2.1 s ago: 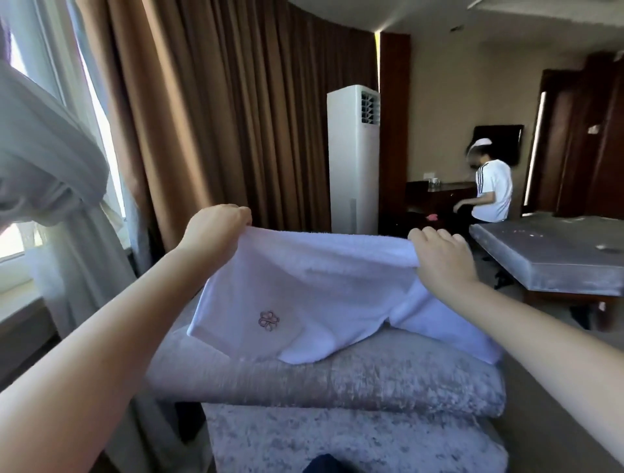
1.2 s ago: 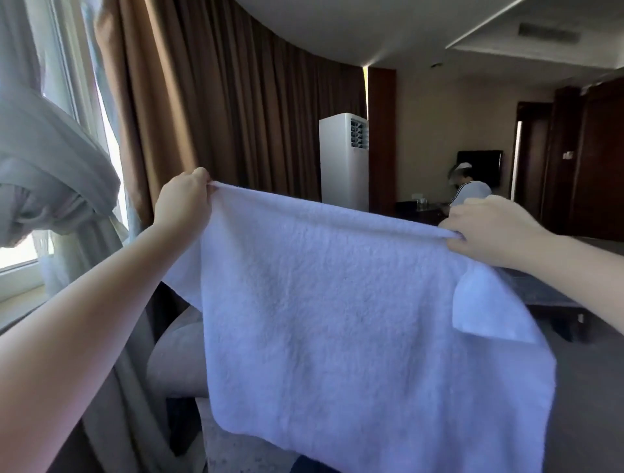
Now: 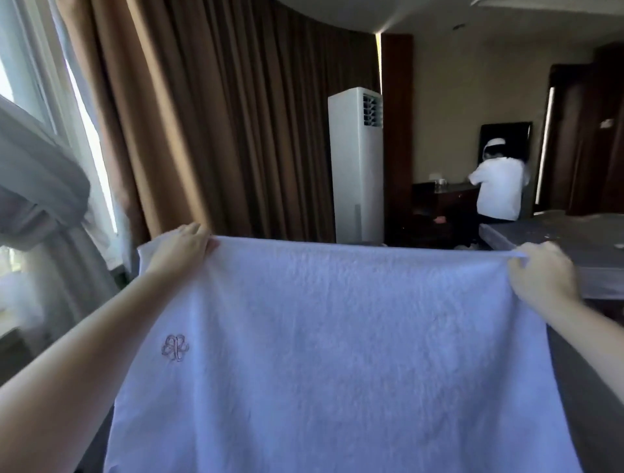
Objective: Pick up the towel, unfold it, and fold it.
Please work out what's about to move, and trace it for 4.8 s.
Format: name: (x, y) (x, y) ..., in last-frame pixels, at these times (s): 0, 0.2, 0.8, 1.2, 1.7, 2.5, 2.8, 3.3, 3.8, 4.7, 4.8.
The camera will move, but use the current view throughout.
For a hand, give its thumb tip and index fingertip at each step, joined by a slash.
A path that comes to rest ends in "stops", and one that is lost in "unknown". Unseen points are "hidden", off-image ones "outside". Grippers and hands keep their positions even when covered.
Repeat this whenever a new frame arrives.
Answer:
white towel with red flower emblem: (341, 366) (342, 367) (332, 393) (321, 403) (325, 399) (331, 411) (338, 420) (348, 373) (335, 380) (322, 372) (322, 370)
left hand: (210, 239)/(201, 245) (236, 273)/(234, 271) (322, 398)/(323, 392) outside outside/(351, 471) outside (283, 472)/outside (306, 323)/(301, 331) (322, 337)/(312, 336) (184, 436)/(191, 399) (188, 424)/(192, 396)
right hand: (524, 259)/(514, 258) (491, 287)/(479, 285) (486, 411)/(475, 405) outside outside outside outside (535, 364)/(568, 388) (512, 366)/(520, 366) (247, 416)/(237, 404) (240, 401)/(232, 393)

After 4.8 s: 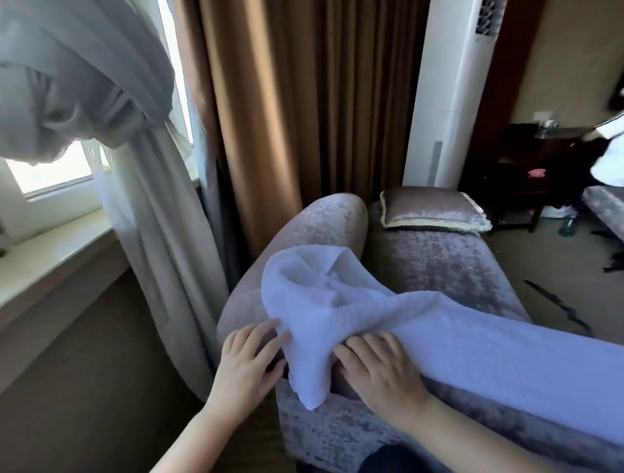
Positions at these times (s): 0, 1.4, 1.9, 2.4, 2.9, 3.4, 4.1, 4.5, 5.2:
white towel with red flower emblem: (449, 339) (420, 344) (442, 333) (447, 340) (419, 336) (439, 344) (436, 352) (422, 357) (453, 332)
left hand: (282, 358)/(286, 332) (239, 279)/(241, 287) (245, 259)/(239, 279) (241, 264)/(232, 288) (322, 287)/(317, 283) (368, 292)/(360, 278) (472, 292)/(472, 291) (471, 317)/(456, 318) (521, 255)/(482, 266)
right hand: (345, 352)/(337, 342) (335, 243)/(322, 231) (352, 304)/(358, 305) (356, 334)/(370, 346) (490, 310)/(484, 305) (577, 353)/(568, 346) (596, 293)/(584, 293) (575, 290)/(564, 294) (594, 304)/(616, 317)

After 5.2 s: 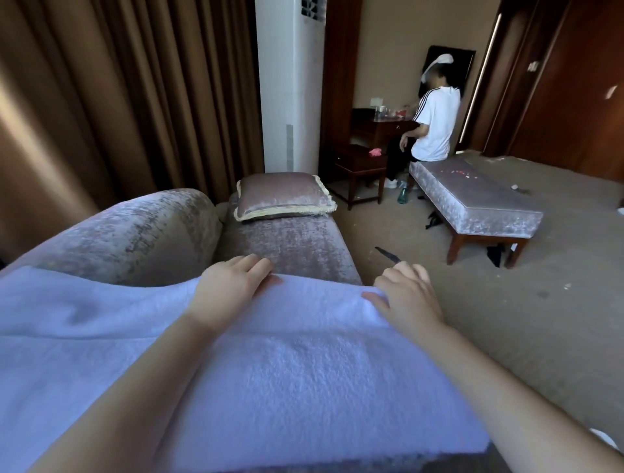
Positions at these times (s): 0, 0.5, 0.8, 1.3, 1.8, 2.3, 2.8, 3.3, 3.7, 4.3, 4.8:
white towel with red flower emblem: (224, 371) (197, 383) (175, 378) (182, 382) (178, 389) (181, 396) (195, 382) (184, 383) (177, 378) (176, 386) (208, 402)
left hand: (276, 265)/(259, 276) (214, 336)/(183, 336) (189, 438)/(177, 431) (229, 455)/(244, 441) outside (255, 431)/(236, 406) (245, 298)/(246, 282) (181, 454)/(195, 449) (179, 444)/(195, 439) (187, 463)/(193, 467) (264, 303)/(279, 288)
right hand: (366, 293)/(385, 300) (481, 330)/(468, 324) (487, 422)/(466, 405) (464, 430)/(461, 414) (490, 462)/(480, 465) (477, 404)/(458, 368) (456, 302)/(453, 286) (427, 449)/(427, 451) (436, 439)/(447, 442) (441, 458)/outside (411, 299)/(402, 310)

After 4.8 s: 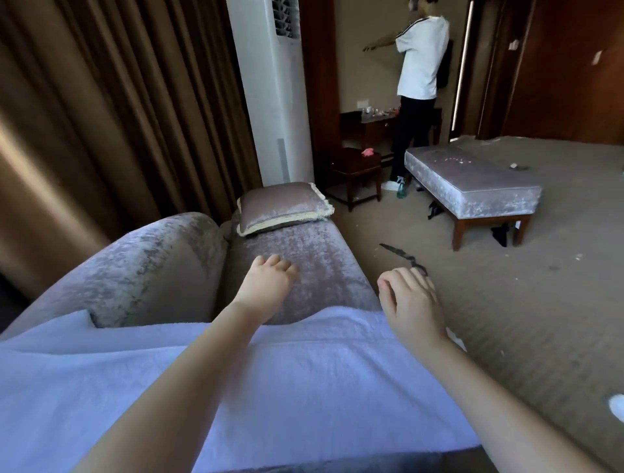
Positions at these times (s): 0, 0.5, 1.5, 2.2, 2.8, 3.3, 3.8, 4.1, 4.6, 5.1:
white towel with red flower emblem: (224, 395) (249, 391) (204, 410) (205, 420) (224, 385) (200, 395) (186, 405) (233, 393) (235, 383) (234, 387)
left hand: (266, 302)/(277, 287) (313, 311)/(301, 323) (272, 344)/(258, 350) (264, 361)/(257, 361) (259, 330)/(249, 320) (236, 399)/(232, 390) (235, 435)/(235, 415) (31, 380)/(53, 351) outside outside
right hand: (391, 278)/(387, 289) (388, 285)/(385, 299) (489, 338)/(492, 333) (489, 441)/(480, 389) (424, 306)/(424, 292) (443, 350)/(415, 343) (452, 388)/(436, 382) (284, 355)/(272, 349) (230, 311)/(250, 315) (76, 398)/(130, 391)

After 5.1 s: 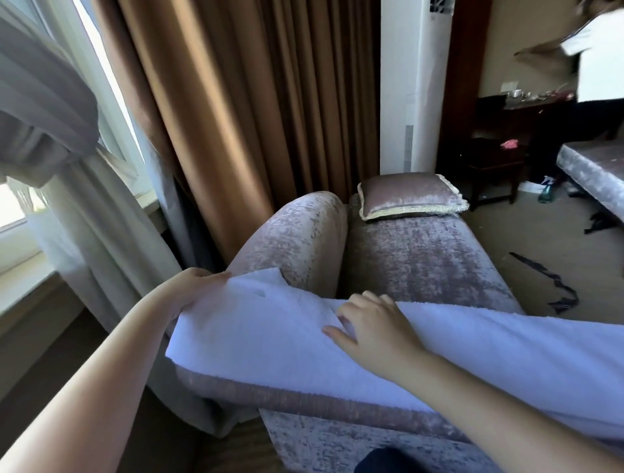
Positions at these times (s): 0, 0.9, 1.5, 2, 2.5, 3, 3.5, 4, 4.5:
white towel with red flower emblem: (419, 356) (399, 353) (420, 359) (419, 358) (401, 357) (411, 359) (415, 354) (413, 356) (431, 358)
left hand: (232, 275)/(226, 291) (199, 287)/(197, 304) (176, 297)/(167, 310) (330, 313)/(324, 298) (524, 350)/(505, 336) (502, 304)/(500, 309) (506, 303)/(500, 299) (602, 382)/(575, 341) (585, 369)/(545, 338)
right hand: (323, 325)/(345, 332) (297, 379)/(289, 358) (334, 357)/(326, 347) (407, 336)/(396, 316) outside/(623, 327) outside (621, 316)/(623, 328) outside outside

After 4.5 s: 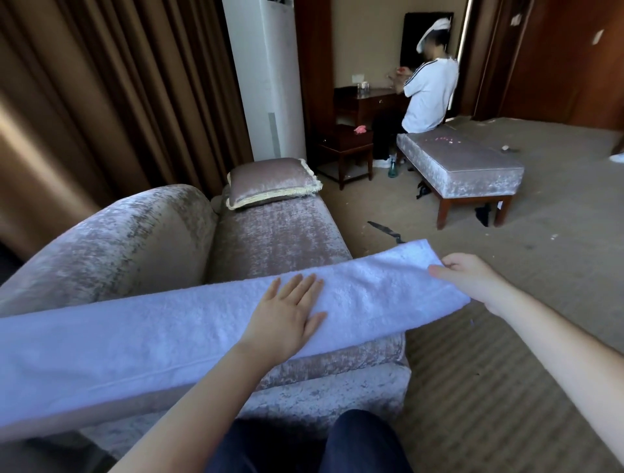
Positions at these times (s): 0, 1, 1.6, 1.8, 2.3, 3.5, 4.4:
white towel with red flower emblem: (215, 330) (144, 341) (138, 343) (137, 343) (166, 337) (161, 341) (234, 316)
left hand: (320, 306)/(312, 288) (154, 301)/(159, 308) (230, 316)/(219, 293) (233, 318)/(222, 293) outside outside (216, 289)/(239, 284)
right hand: (427, 267)/(441, 272) (327, 344)/(281, 302) (252, 292)/(270, 257) (254, 294)/(273, 258) (163, 330)/(181, 311) (135, 325)/(139, 298) (295, 248)/(303, 268)

